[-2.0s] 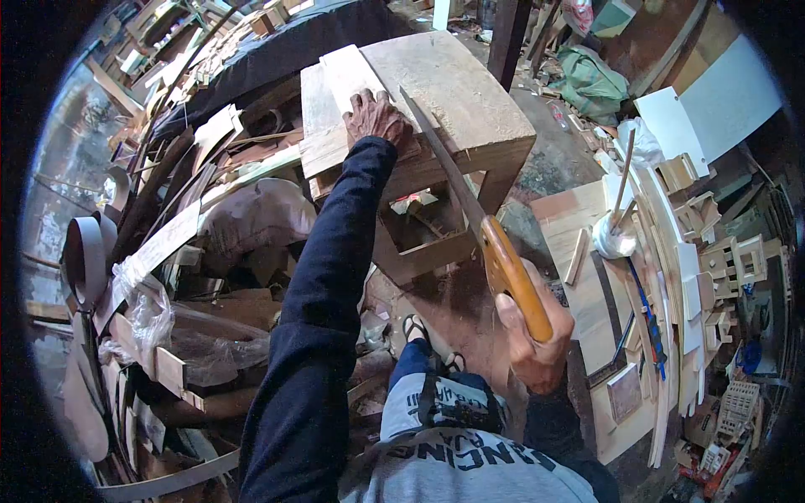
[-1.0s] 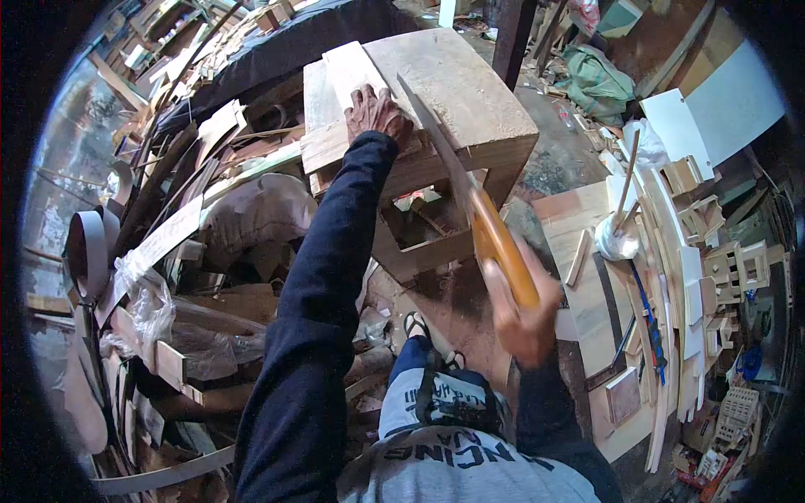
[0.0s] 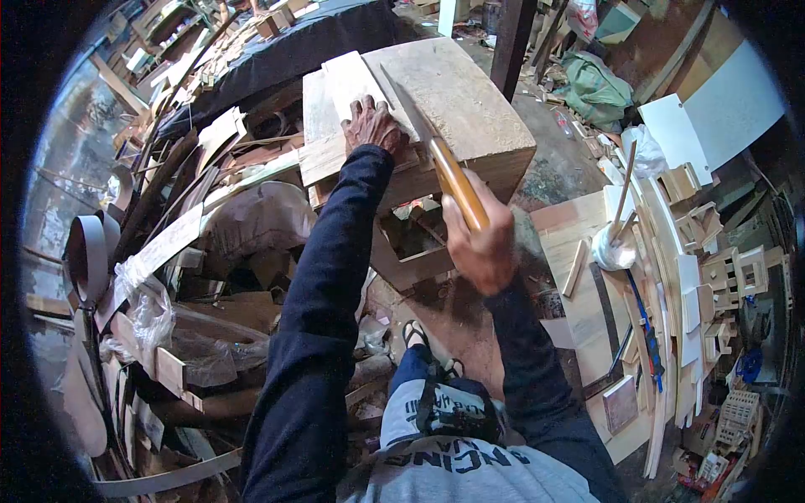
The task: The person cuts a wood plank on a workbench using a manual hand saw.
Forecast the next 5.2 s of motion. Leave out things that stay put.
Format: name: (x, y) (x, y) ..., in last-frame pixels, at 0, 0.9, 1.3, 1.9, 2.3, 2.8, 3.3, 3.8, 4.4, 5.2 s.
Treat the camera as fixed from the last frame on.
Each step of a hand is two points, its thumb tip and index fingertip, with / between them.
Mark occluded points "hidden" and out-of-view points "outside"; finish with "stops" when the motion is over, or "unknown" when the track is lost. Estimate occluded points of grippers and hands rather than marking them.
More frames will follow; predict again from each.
hand saw with orange wooden handle: (433, 143) (468, 217) (425, 128) (468, 215) (432, 132) (464, 200) (446, 162) (454, 173) (444, 134) (458, 136)
short thin brown wood plank: (350, 148) (351, 147) (349, 148) (353, 145) (349, 151) (351, 145) (351, 143) (352, 140) (349, 131) (363, 119)
left hand: (397, 128)/(382, 111) (397, 127)/(383, 110) (397, 123)/(383, 109) (395, 127)/(383, 110) (391, 121)/(380, 109) (394, 120)/(382, 106) (394, 121)/(382, 105) (395, 118)/(383, 104) (389, 112)/(377, 95) (388, 92)/(384, 83)
right hand: (452, 196)/(458, 170) (500, 307)/(514, 267) (445, 177)/(449, 153) (500, 302)/(511, 264) (454, 183)/(458, 160) (501, 289)/(510, 253) (478, 238)/(489, 204) (486, 256)/(496, 220) (469, 208)/(483, 173) (481, 222)/(499, 185)

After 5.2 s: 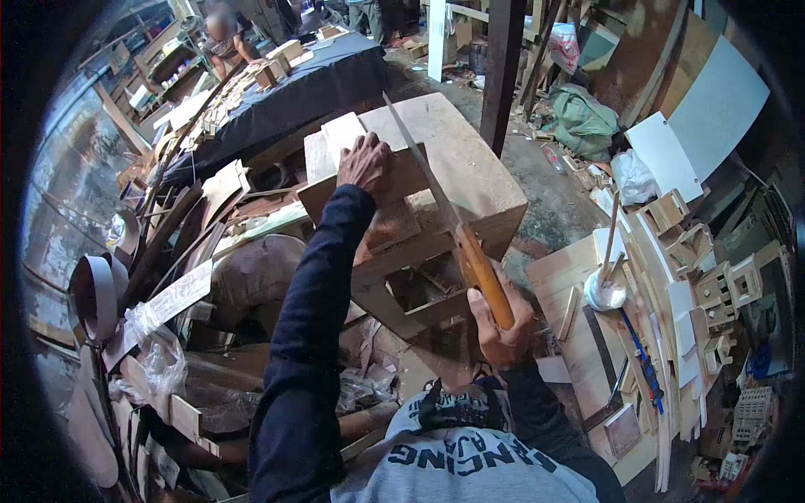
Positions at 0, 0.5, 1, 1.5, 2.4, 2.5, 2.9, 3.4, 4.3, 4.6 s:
hand saw with orange wooden handle: (453, 216) (439, 206) (454, 237) (442, 220) (438, 216) (438, 219) (437, 217) (438, 219) (440, 223) (462, 265)
left hand: (386, 162)/(382, 153) (403, 188)/(390, 173) (409, 196)/(394, 173) (405, 199)/(395, 181) (408, 198)/(395, 179) (405, 196)/(391, 176) (438, 431)/(457, 415) outside (405, 200)/(393, 177) (404, 196)/(392, 177)
right hand: (476, 293)/(491, 258) (457, 262)/(468, 235) (479, 301)/(489, 268) (468, 283)/(475, 253) (464, 275)/(470, 248) (465, 277)/(470, 247) (460, 276)/(470, 245) (465, 278)/(472, 249) (466, 280)/(473, 252) (493, 330)/(502, 297)

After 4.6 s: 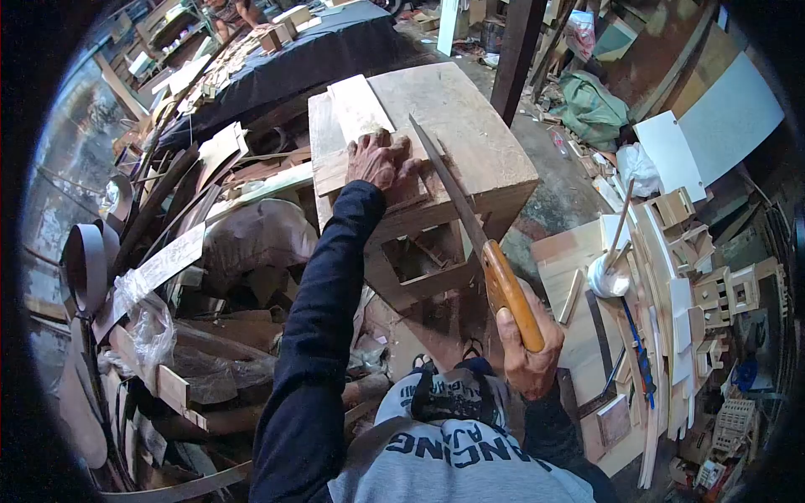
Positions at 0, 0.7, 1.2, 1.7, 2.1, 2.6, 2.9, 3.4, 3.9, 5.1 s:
hand saw with orange wooden handle: (477, 234) (453, 192) (464, 220) (473, 232) (468, 213) (442, 168) (469, 226) (469, 220) (469, 221) (453, 181)
right hand: (505, 306)/(516, 272) (474, 252)/(480, 233) (494, 288)/(500, 258) (499, 309)/(510, 274) (495, 281)/(503, 251) (463, 224)/(469, 200) (498, 298)/(507, 264) (501, 290)/(506, 260) (502, 297)/(507, 266) (477, 243)/(480, 218)

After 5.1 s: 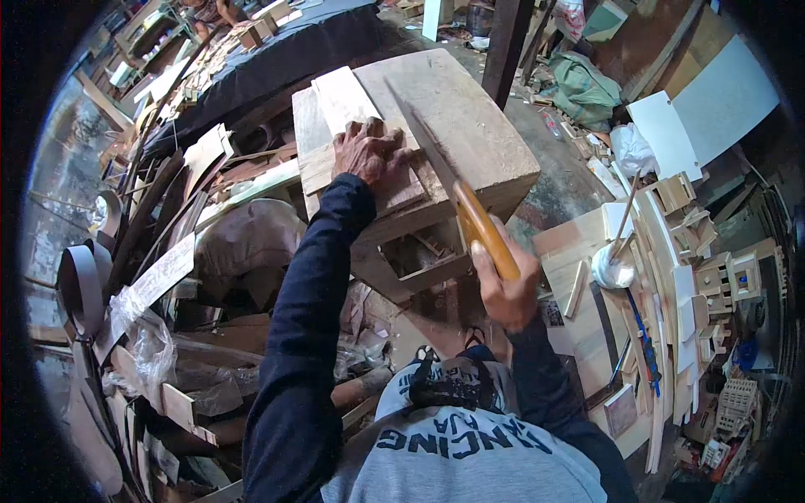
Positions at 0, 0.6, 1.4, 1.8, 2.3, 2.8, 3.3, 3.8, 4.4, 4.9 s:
hand saw with orange wooden handle: (453, 181) (465, 200) (439, 158) (474, 215) (479, 225) (442, 159) (456, 176) (465, 197) (469, 205) (449, 171)
right hand: (482, 247)/(484, 220) (503, 278)/(506, 245) (465, 211)/(467, 185) (510, 291)/(516, 256) (519, 312)/(526, 275) (463, 216)/(471, 185) (487, 243)/(490, 217) (497, 268)/(500, 232) (506, 278)/(508, 243) (482, 244)/(483, 222)

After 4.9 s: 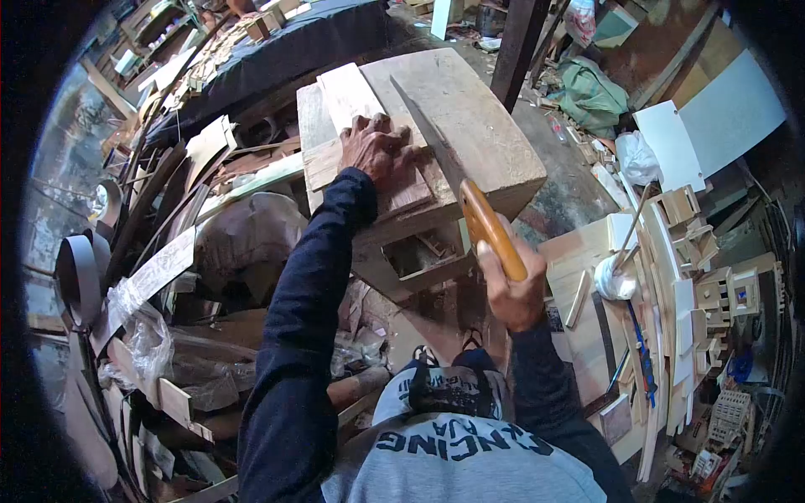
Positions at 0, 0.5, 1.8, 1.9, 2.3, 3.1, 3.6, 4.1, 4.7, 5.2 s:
hand saw with orange wooden handle: (459, 179) (481, 219) (474, 204) (453, 167) (463, 189) (469, 196) (473, 204) (465, 174) (473, 190) (471, 185)
right hand: (489, 255)/(491, 232) (512, 294)/(516, 264) (499, 273)/(506, 236) (479, 230)/(482, 204) (495, 262)/(497, 229) (502, 269)/(506, 236) (497, 264)/(506, 231) (484, 237)/(491, 210) (498, 261)/(506, 228) (496, 250)/(504, 214)

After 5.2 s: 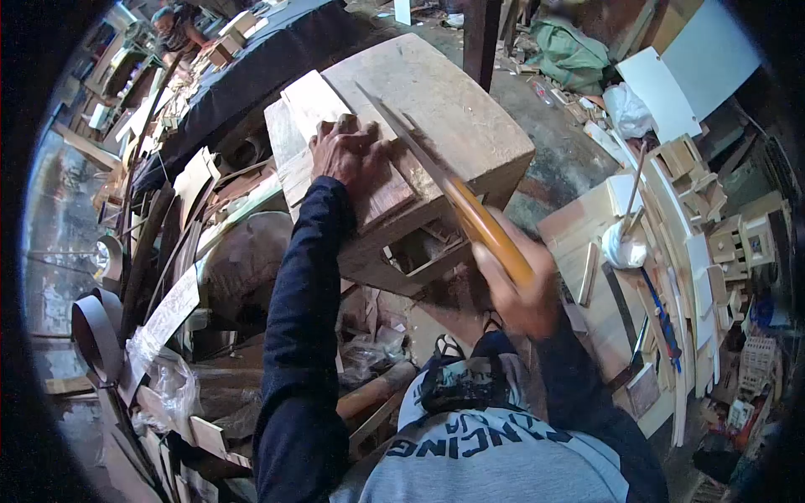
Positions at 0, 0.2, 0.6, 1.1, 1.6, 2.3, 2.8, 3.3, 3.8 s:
hand saw with orange wooden handle: (445, 182) (419, 149) (419, 150) (439, 179) (452, 205) (426, 174) (432, 188) (468, 228) (505, 281)
short thin brown wood plank: (338, 157) (338, 159) (336, 159) (336, 159) (334, 159) (342, 176) (345, 188) stops
left hand: (383, 147)/(376, 131) (383, 147)/(377, 131) (382, 147)/(377, 131) (384, 146)/(376, 128) (378, 145)/(373, 132) (395, 163)/(383, 144) (397, 176)/(379, 153) stops
right hand: (485, 248)/(488, 207) (458, 218)/(458, 184) (453, 215)/(457, 180) (483, 250)/(485, 215) (492, 268)/(492, 226) (458, 243)/(463, 209) (466, 252)/(472, 216) (503, 287)/(501, 250) (543, 351)/(542, 314)

